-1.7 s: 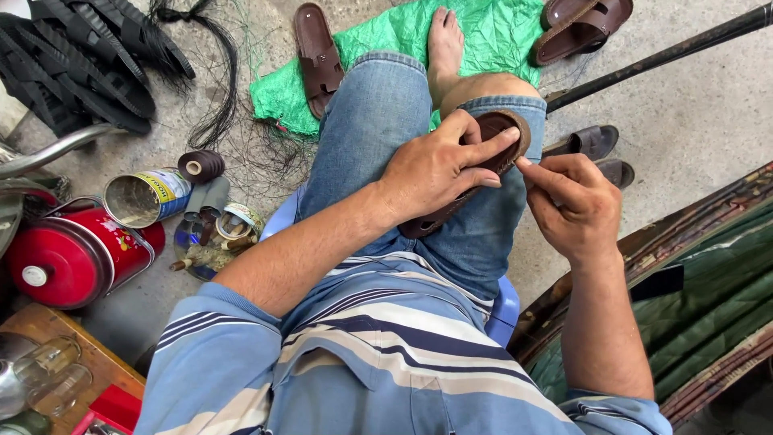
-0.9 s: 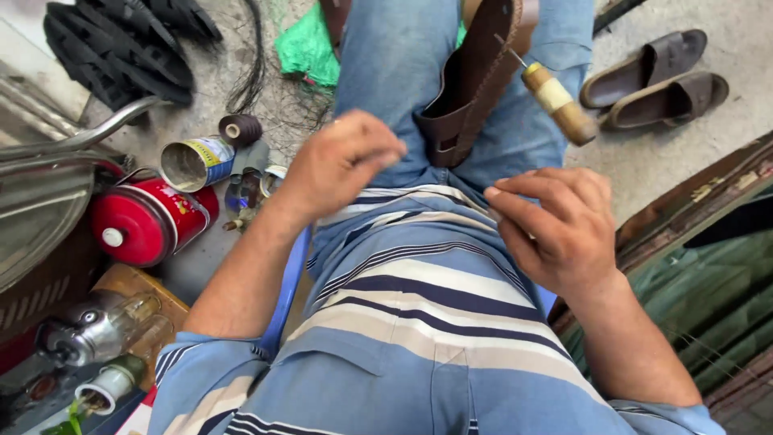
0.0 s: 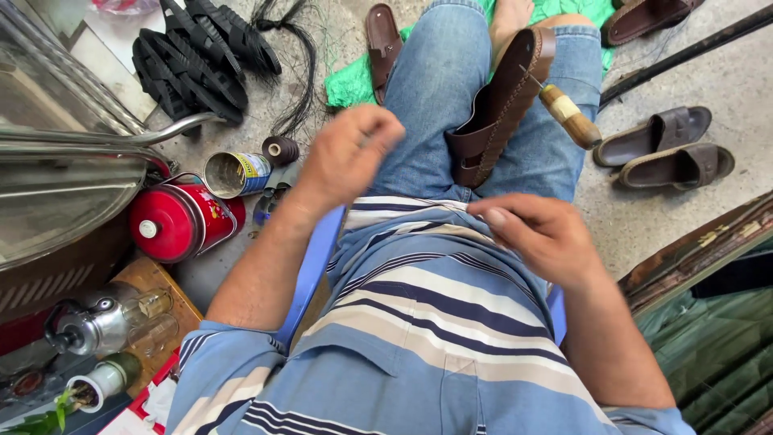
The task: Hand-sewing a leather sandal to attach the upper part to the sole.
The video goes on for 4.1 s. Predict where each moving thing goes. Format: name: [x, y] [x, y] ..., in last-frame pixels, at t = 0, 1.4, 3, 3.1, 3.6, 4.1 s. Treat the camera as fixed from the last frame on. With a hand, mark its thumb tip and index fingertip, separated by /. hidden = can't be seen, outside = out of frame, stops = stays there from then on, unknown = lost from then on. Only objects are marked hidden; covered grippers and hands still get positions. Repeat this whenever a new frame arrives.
wooden-handled awl: [564, 111] [564, 111] [606, 180] hidden hidden hidden
left hand: [398, 131]/[401, 134] [478, 217]/[487, 209] [395, 104]/[405, 85] [384, 117]/[393, 104] [388, 147]/[394, 148] [335, 153]/[346, 154]
right hand: [494, 212]/[472, 208] [520, 195]/[509, 180] [603, 193]/[617, 193] [603, 145]/[615, 142] [596, 66]/[598, 73] outside

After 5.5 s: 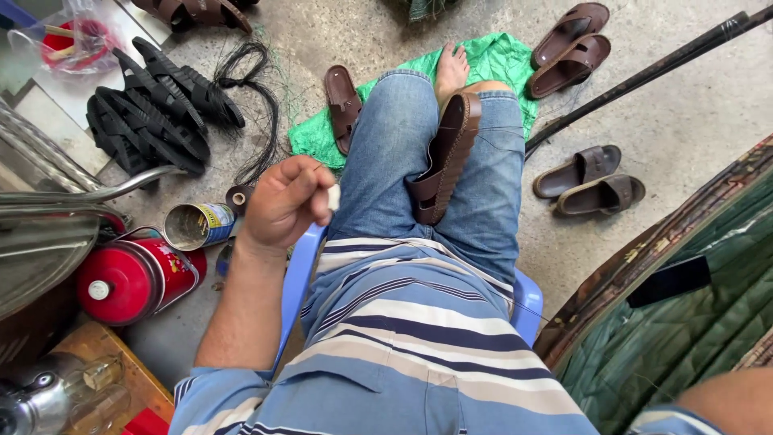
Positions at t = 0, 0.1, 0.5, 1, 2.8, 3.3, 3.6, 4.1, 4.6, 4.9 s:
wooden-handled awl: hidden hidden [501, 180] [578, 71] [672, 159] hidden hidden hidden [478, 137] [485, 134]
dark sewing thread: hidden hidden [422, 115] [415, 125] hidden hidden [586, 189] [390, 136] [366, 133] [366, 133]
left hand: [316, 174]/[332, 181] [355, 162]/[369, 164] [441, 162]/[460, 168] [417, 169]/[435, 186] [156, 113]/[239, 107] [530, 191]/[582, 91] [528, 184]/[524, 183] [268, 114]/[238, 93] [458, 145]/[457, 132] [463, 141]/[464, 130]

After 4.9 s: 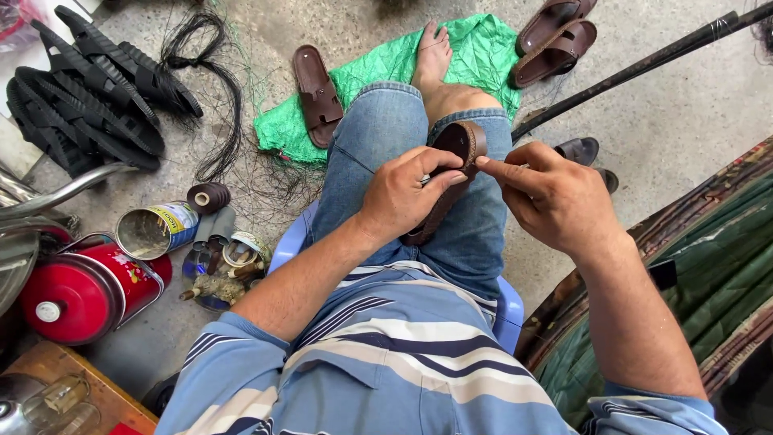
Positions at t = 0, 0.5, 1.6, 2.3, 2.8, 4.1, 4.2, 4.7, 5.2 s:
brown leather slide sandal: [449, 184] [460, 175] [473, 182] [458, 185] [451, 183] [463, 180] [463, 180] [456, 180] [451, 179]
wooden-handled awl: [486, 168] [499, 165] hidden [569, 184] [523, 178] [518, 165] [518, 170] [533, 173] [537, 154]
dark sewing thread: [353, 157] [366, 164] [380, 153] [506, 172] [488, 166] hidden hidden hidden [396, 134]
left hand: [460, 173]/[462, 161] [475, 170]/[478, 163] [497, 177]/[506, 166] [471, 158]/[496, 141] [432, 197]/[451, 144] [387, 255]/[406, 265] [430, 205]/[453, 214] [467, 180]/[469, 138] [294, 84]/[284, 47]
right hand: [507, 179]/[485, 165] [516, 177]/[498, 161] [510, 178]/[498, 168] [534, 191]/[537, 145] [517, 179]/[503, 173] [492, 160]/[491, 160] [491, 168]/[487, 164] [498, 180]/[504, 178] [547, 177]/[531, 148]

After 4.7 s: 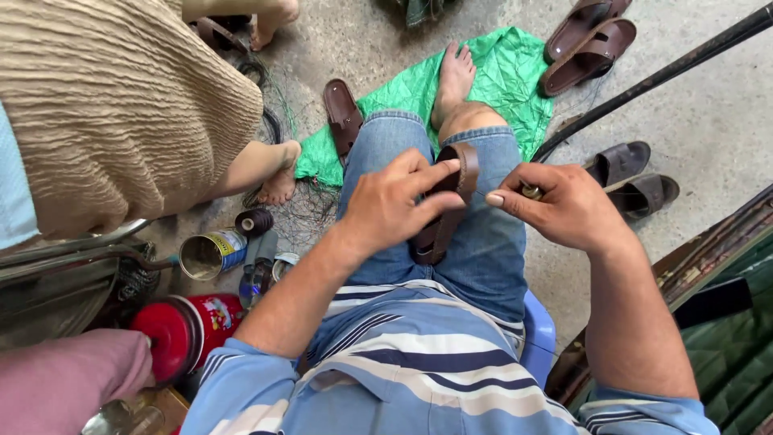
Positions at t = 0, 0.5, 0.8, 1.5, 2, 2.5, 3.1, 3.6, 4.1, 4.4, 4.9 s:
wooden-handled awl: [530, 191] [528, 173] [477, 183] [495, 179] [494, 180] [507, 181] [522, 183] [505, 174] [523, 177] [534, 179] [516, 172]
dark sewing thread: hidden [395, 161] [385, 163] [365, 167] hidden hidden hidden hidden [445, 179] [444, 180] [436, 191]
left hand: [458, 202]/[459, 161] [294, 126]/[283, 96] [453, 199]/[448, 178] [480, 188]/[481, 180] [439, 192]/[444, 194] [472, 181]/[496, 164] [448, 201]/[459, 146] [438, 180]/[443, 134] [411, 194]/[422, 179] [403, 193]/[420, 179] [408, 218]/[422, 223]
right hand: [494, 200]/[502, 197] [541, 196]/[519, 168] [499, 196]/[471, 177] [517, 184]/[493, 171] [502, 190]/[485, 173] [532, 210]/[505, 184] [492, 176]/[496, 162] [478, 169]/[476, 158] [762, 111]/[772, 74] [501, 193]/[501, 168] [487, 174]/[487, 160]

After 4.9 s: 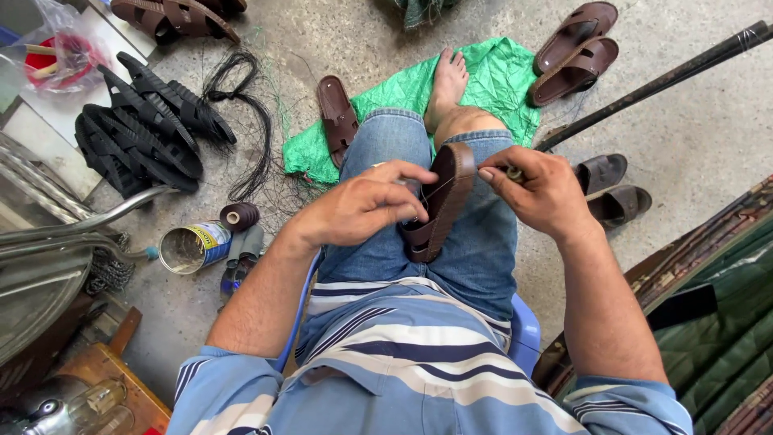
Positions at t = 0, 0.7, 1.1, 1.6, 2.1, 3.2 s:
brown leather slide sandal: [441, 203] [442, 203] [443, 210] outside outside [125, 173]
wooden-handled awl: [513, 173] [521, 179] [476, 143] [635, 23] [604, 2] [473, 173]
dark sewing thread: [437, 188] hidden hidden outside outside hidden
left hand: [411, 213]/[425, 218] [444, 182]/[450, 165] [437, 194]/[447, 178] [412, 98]/outside [264, 129]/[289, 129] [129, 180]/[129, 181]
right hand: [485, 174]/[486, 161] [491, 187]/[486, 176] [453, 161]/[465, 126] outside outside [445, 140]/[447, 127]

